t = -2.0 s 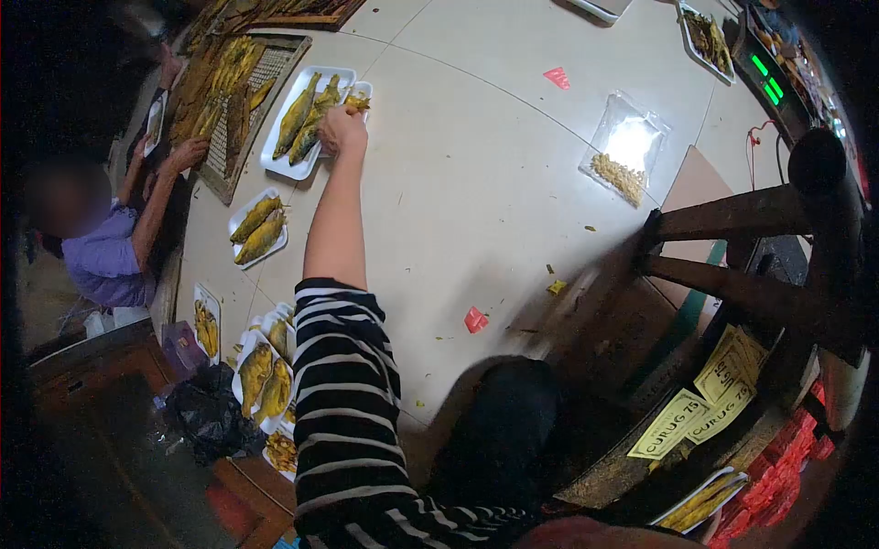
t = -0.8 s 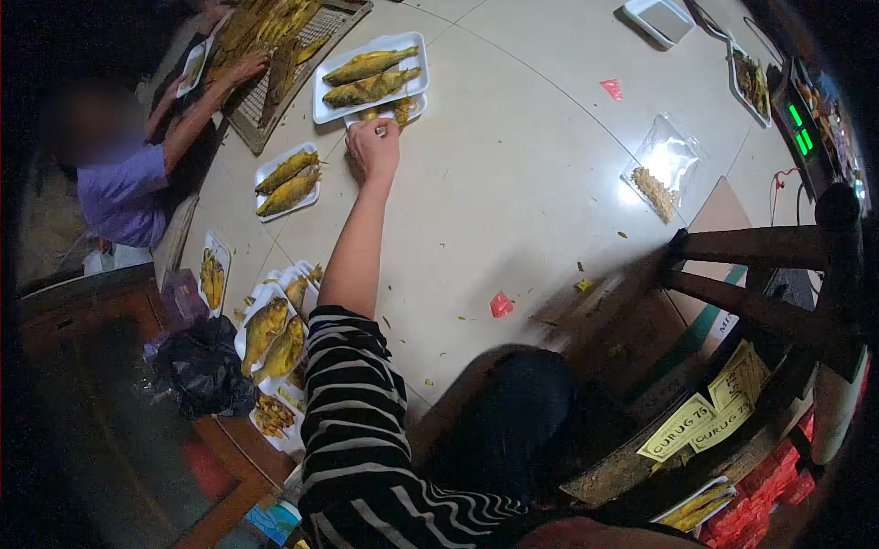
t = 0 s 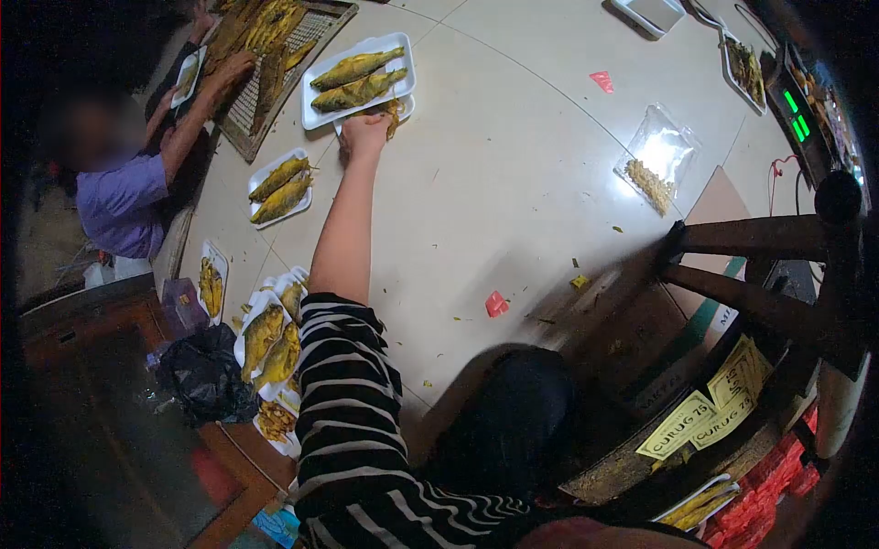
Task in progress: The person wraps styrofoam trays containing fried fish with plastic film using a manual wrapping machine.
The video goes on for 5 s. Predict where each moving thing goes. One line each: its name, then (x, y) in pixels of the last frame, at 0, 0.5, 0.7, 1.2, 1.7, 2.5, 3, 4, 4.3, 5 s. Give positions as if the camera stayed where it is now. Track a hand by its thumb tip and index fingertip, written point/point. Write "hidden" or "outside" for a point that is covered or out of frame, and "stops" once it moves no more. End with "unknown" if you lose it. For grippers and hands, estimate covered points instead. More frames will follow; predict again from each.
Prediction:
white foam tray with two dark yellow fish: (357, 80) (357, 80) (357, 80) (357, 90) (393, 195) (515, 139) (534, 149) stops
white foam tray with two plump fish: (382, 110) (383, 109) (381, 109) (377, 121) (404, 235) (401, 202) (388, 215) (392, 209) stops
left hand: (390, 120)/(380, 122) (387, 119)/(385, 121) (384, 116)/(381, 120) (370, 145)/(356, 148) (391, 289)/(379, 271) (387, 264)/(384, 253) (389, 273)/(380, 263) (412, 270)/(401, 259) stops

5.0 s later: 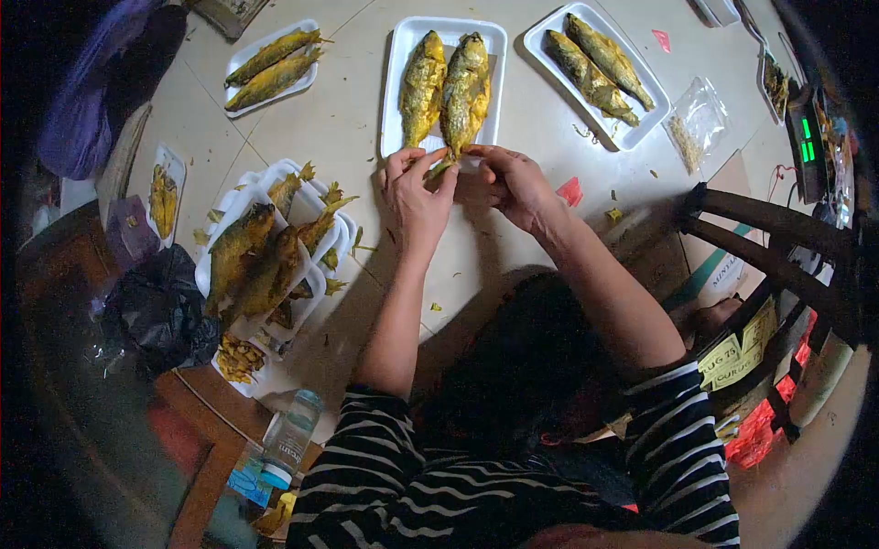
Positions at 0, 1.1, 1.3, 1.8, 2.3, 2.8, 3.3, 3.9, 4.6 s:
white foam tray with two plump fish: (444, 91) (443, 92) (444, 91) (442, 92) (442, 96) (454, 89) (464, 100) (467, 107) (454, 122)
left hand: (452, 170)/(442, 153) (450, 168)/(439, 154) (451, 168)/(439, 154) (452, 168)/(444, 151) (395, 156)/(385, 140) (398, 150)/(398, 139) (416, 167)/(413, 153) (431, 185)/(424, 170) (442, 237)/(424, 214)
right hand: (486, 152)/(468, 153) (486, 144)/(466, 150) (486, 143)/(467, 150) (486, 142)/(472, 145) (510, 149)/(509, 139) (522, 132)/(515, 136) (545, 135)/(536, 139) (554, 138)/(546, 137) (633, 138)/(631, 134)

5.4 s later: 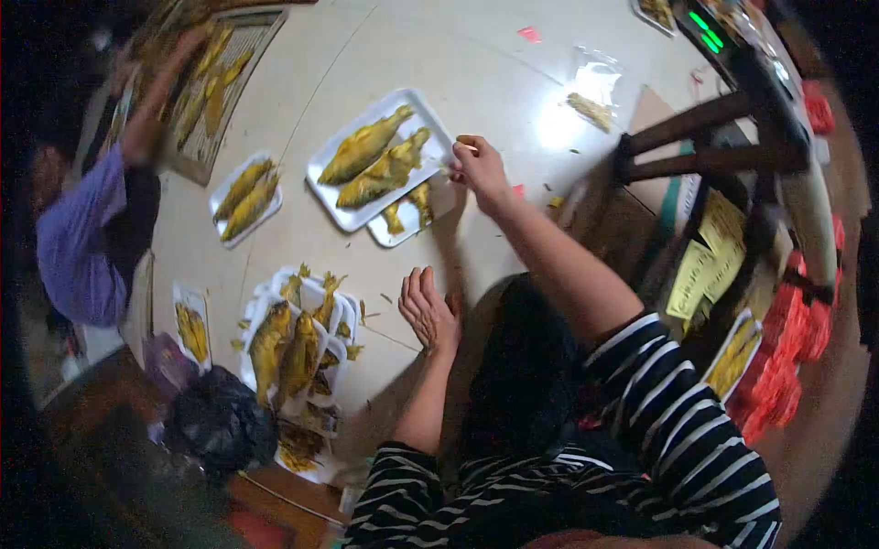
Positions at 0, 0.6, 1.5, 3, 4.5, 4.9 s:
yellow printed paper label: (689, 279) (689, 279) (689, 279) (675, 294) (719, 394) (719, 392)
left hand: (455, 290)/(425, 271) (490, 348)/(479, 332) (599, 392)/(594, 374) (682, 308)/(675, 279) (716, 416)/(715, 405) (639, 441)/(640, 424)
right hand: (453, 144)/(456, 143) (610, 394)/(610, 376) (633, 448)/(637, 435) (678, 458)/(682, 463) (721, 410)/(737, 402) (721, 396)/(732, 387)

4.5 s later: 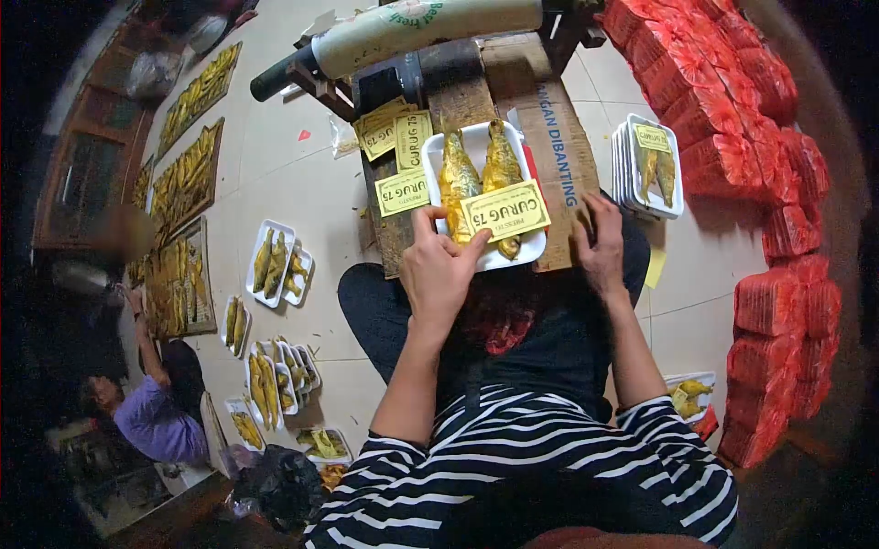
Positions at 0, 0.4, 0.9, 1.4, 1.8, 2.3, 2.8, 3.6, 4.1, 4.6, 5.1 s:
yellow printed paper label: (504, 211) (505, 210) (505, 210) (505, 210) (505, 210) (505, 210) (505, 210) (285, 299) (488, 270) (508, 239) (489, 242)
left hand: (472, 232)/(445, 226) (498, 323)/(494, 307) (492, 305)/(494, 296) (414, 312)/(418, 300) (388, 195)/(378, 182) (318, 295)/(306, 299) (264, 298)/(261, 308) (300, 297)/(294, 299) (469, 281)/(448, 235) (439, 250)/(424, 231) (363, 163)/(365, 150)
right hand: (584, 223)/(590, 196) (574, 211)/(576, 191) (512, 315)/(510, 305) (519, 327)/(513, 304) (602, 202)/(596, 182) (565, 203)/(574, 174) (557, 184)/(560, 156) (562, 167)/(569, 142) (511, 264)/(497, 197) (510, 220)/(501, 206) (500, 155)/(493, 127)

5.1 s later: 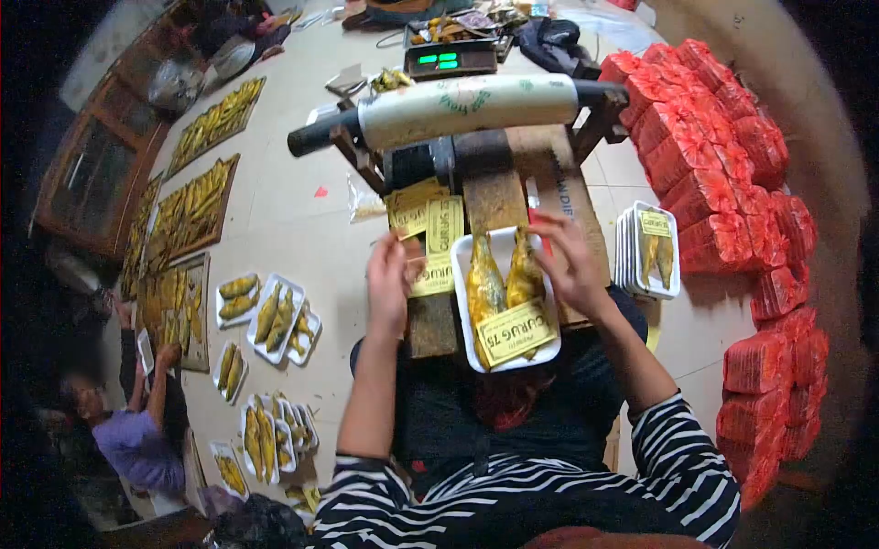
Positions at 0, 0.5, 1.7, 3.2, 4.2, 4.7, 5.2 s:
white foam tray with two golden fish: (505, 298) (505, 298) (513, 326) (496, 337) (502, 322) (504, 318) (592, 346)
yellow printed paper label: (515, 332) (515, 332) (531, 365) hidden hidden hidden hidden
red utility knife: (541, 233) (541, 233) (541, 233) (541, 233) (607, 245) (582, 260) (562, 272)
roll of plastic film: (467, 110) (470, 110) (488, 128) (465, 109) stops
left hand: (403, 246)/(404, 232) (408, 153)/(410, 145) (498, 389)/(501, 381) (462, 282)/(462, 278) (433, 301)/(442, 307) (436, 296)/(445, 289) (571, 388)/(589, 364)
right hand: (537, 256)/(534, 229) (539, 129)/(538, 123) (560, 368)/(534, 357) (552, 310)/(540, 305) (632, 262)/(610, 248) (531, 272)/(533, 268) (647, 313)/(623, 309)

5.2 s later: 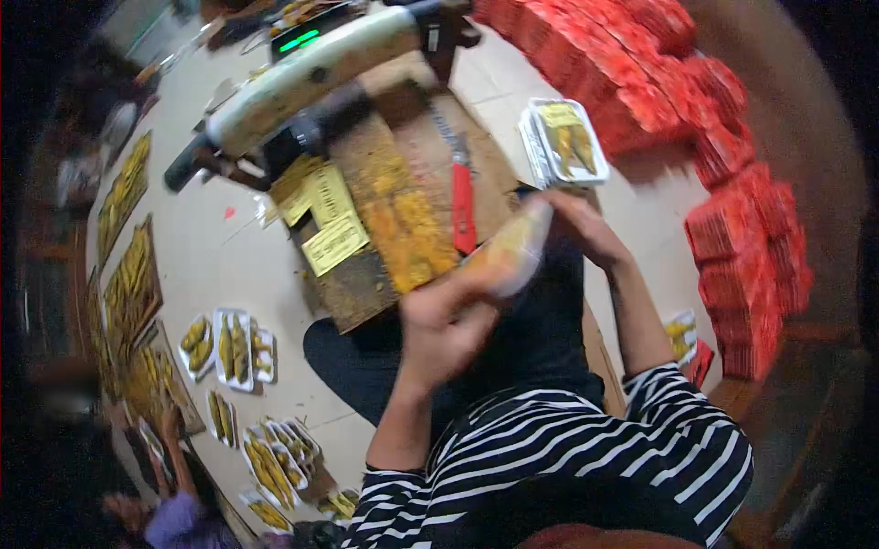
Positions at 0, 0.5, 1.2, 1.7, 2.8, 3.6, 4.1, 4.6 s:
white foam tray with two golden fish: (505, 255) (627, 272) hidden hidden (626, 266) stops
white foam tray with two long-tailed fish: (271, 469) (271, 469) (271, 469) (270, 470) (412, 241) (412, 241) (412, 241) (437, 254)
yellow printed paper label: (335, 243) (335, 243) (335, 243) (332, 247) (433, 274) (435, 276) (435, 276) (460, 288)
left hand: (490, 309)/(497, 276) (486, 296)/(478, 259) (260, 513)/(264, 514) (292, 498)/(295, 494) (304, 198)/(312, 195) (240, 143)/(242, 138) (402, 363)/(409, 367) (431, 330)/(426, 318)
right hand: (559, 201)/(533, 205) (636, 286)/(632, 281) (345, 287)/(311, 280) (348, 221)/(327, 210) (450, 230)/(449, 207) (396, 68)/(397, 65) (546, 265)/(549, 291) (503, 264)/(485, 257)

